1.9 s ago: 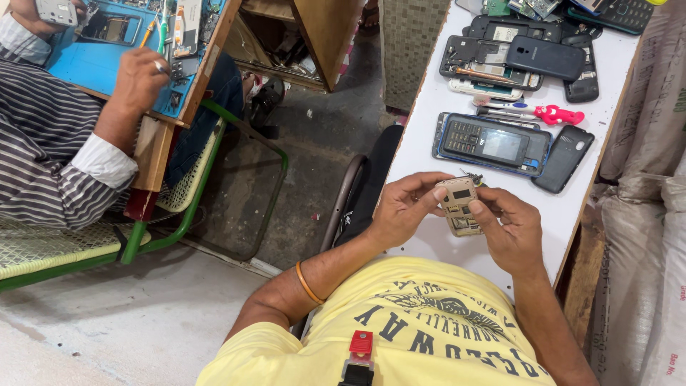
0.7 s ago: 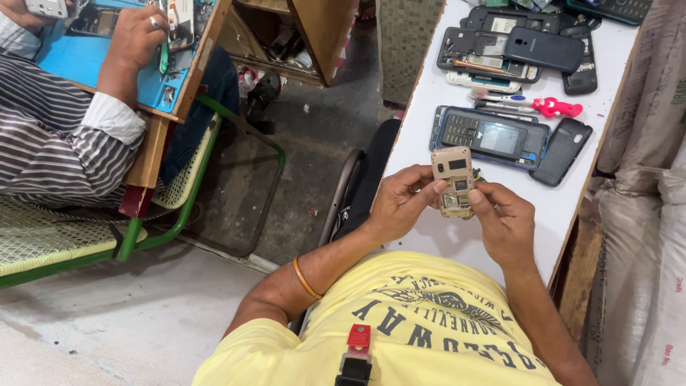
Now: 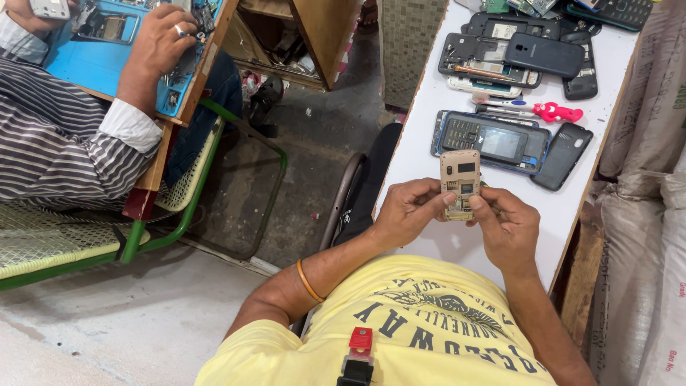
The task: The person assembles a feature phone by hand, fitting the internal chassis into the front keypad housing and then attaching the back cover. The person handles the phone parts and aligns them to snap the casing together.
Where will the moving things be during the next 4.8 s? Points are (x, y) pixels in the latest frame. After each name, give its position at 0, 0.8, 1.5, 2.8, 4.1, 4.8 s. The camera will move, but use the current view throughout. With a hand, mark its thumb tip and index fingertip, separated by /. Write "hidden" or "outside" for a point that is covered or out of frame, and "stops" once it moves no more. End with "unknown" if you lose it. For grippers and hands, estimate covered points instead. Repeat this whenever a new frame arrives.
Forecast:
beige and black feature phone body: (460, 184) (455, 169) (479, 183) (472, 207) (472, 189) (478, 193)
left hand: (449, 199)/(455, 194) (449, 198)/(450, 211) (450, 195)/(453, 172) (461, 207)/(469, 192) (465, 219)/(455, 194) (468, 222)/(467, 194)
right hand: (475, 200)/(471, 190) (472, 203)/(467, 206) (486, 199)/(500, 172) (479, 210)/(480, 194) (493, 200)/(504, 167) (485, 209)/(502, 170)

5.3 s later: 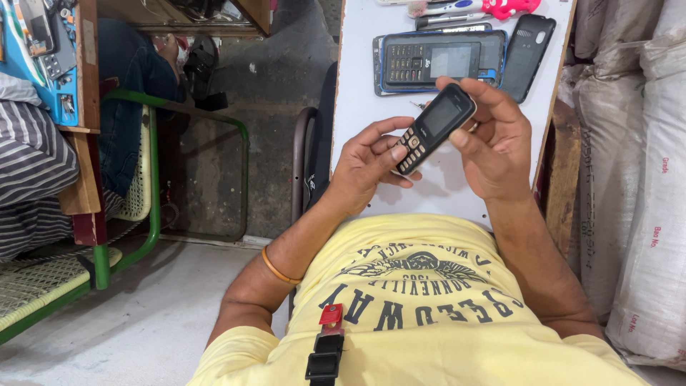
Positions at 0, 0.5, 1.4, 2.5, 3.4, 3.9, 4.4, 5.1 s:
beige and black feature phone body: (433, 130) (422, 113) (438, 142) (416, 149) (420, 158) (410, 151) (408, 145) (422, 156)
left hand: (403, 153)/(410, 122) (408, 162)/(399, 109) (385, 148)/(383, 121) (395, 159)/(399, 131) (401, 165)/(405, 142) (379, 147)/(379, 129) (386, 156)/(384, 124) (389, 166)/(395, 143)
right hand: (452, 137)/(461, 88) (437, 134)/(455, 74) (434, 153)/(460, 137) (418, 157)/(424, 130) (420, 161)/(424, 139) (418, 154)/(418, 131) (412, 156)/(420, 139) (421, 169)/(425, 144)

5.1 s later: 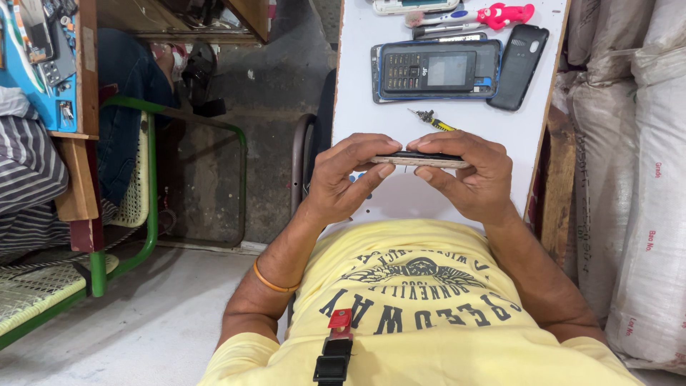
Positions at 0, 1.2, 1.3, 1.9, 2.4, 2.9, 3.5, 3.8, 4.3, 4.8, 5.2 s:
beige and black feature phone body: (420, 160) (412, 169) (412, 169) (395, 143) (386, 141) (390, 142) (391, 129) stops
black Jio front keypad housing: (429, 71) (429, 71) (429, 71) (429, 71) (429, 71) (431, 65) (432, 82) (435, 109) (439, 122) (458, 143) (456, 141)
left hand: (388, 169)/(393, 147) (393, 177)/(393, 157) (393, 178)/(392, 159) (367, 148)/(375, 146) (371, 149)/(365, 146) (371, 151)/(365, 145) (396, 125)/(379, 75) (394, 122)/(393, 96) (406, 137)/(395, 124) (433, 191)/(413, 145) (436, 183)/(410, 132)
right hand: (419, 172)/(423, 148) (407, 179)/(409, 164) (406, 180)/(408, 165) (426, 169)/(437, 125) (467, 132)/(477, 116) (453, 98)/(458, 59) (463, 88)/(464, 74) (491, 93)/(474, 78) (454, 128)/(471, 92) (466, 136)/(481, 146) (452, 149)/(498, 100)

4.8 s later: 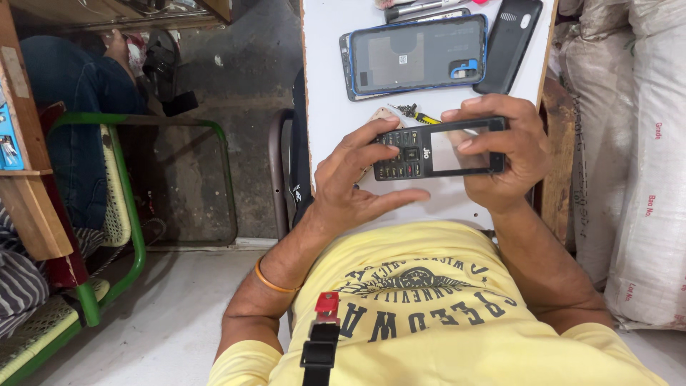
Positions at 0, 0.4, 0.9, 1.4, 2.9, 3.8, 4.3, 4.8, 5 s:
black Jio front keypad housing: (439, 150) (438, 151) (426, 131) (425, 127) (428, 123) (427, 120) (411, 107) (419, 103) (416, 102)
left hand: (420, 196)/(391, 151) (422, 187)/(386, 140) (383, 169)/(404, 126) (371, 159)/(402, 131) (356, 141)/(407, 137) (372, 138)/(393, 133) (398, 151)/(375, 122) (375, 134)/(376, 99) (380, 135)/(386, 103)
right hand: (449, 133)/(467, 142) (436, 148)/(481, 91) (430, 154)/(436, 125) (425, 150)/(432, 117) (410, 148)/(434, 112) (389, 163)/(462, 65) (422, 149)/(419, 100) (438, 130)/(433, 85) (440, 127)/(434, 82)

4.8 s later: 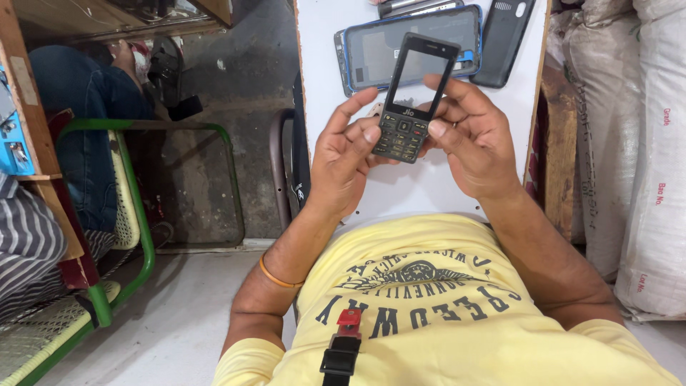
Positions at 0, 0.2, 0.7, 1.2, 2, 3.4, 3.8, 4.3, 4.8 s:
black Jio front keypad housing: (416, 99) (413, 98) (405, 92) (397, 86) (403, 90) (404, 85) (410, 90) (411, 82) (410, 88)
left hand: (373, 132)/(374, 96) (378, 132)/(384, 100) (375, 129)/(378, 99) (368, 125)/(369, 94) (370, 128)/(374, 94) (377, 124)/(383, 103) (379, 127)/(385, 106) (371, 122)/(384, 101) (377, 130)/(376, 99)
right hand: (437, 126)/(430, 80) (439, 122)/(432, 78) (431, 132)/(422, 94) (426, 135)/(418, 102) (430, 139)/(415, 127) (433, 131)/(419, 109) (432, 134)/(419, 109) (438, 127)/(426, 101) (436, 133)/(422, 105)

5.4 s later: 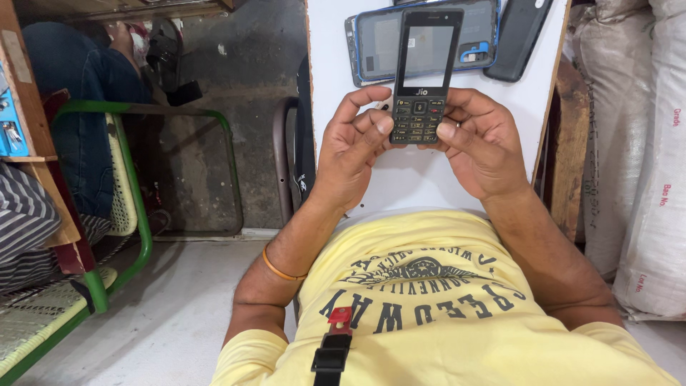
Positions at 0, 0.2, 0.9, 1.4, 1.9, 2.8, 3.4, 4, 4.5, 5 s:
beige and black feature phone body: (382, 106) (382, 106) (382, 106) (382, 106) (382, 106) (382, 106) (364, 131) (349, 123) (371, 110) (431, 41)
black Jio front keypad housing: (424, 79) (424, 80) (426, 75) (422, 85) (418, 84) (465, 95) (441, 143) (436, 151) (428, 152) (435, 146)
left hand: (386, 124)/(387, 94) (386, 121)/(385, 95) (384, 121)/(380, 95) (385, 121)/(400, 113) (381, 116)/(399, 121) (358, 126)/(351, 97) (356, 162)/(347, 117) (340, 137)/(318, 92) (338, 112)/(335, 72) (408, 68)/(403, 16)
right hand: (445, 127)/(433, 97) (444, 127)/(434, 97) (442, 127)/(434, 95) (441, 132)/(432, 100) (441, 133)/(432, 101) (474, 129)/(477, 112) (458, 152)/(458, 125) (437, 180)/(445, 137) (420, 174)/(433, 130) (439, 171)/(452, 134)

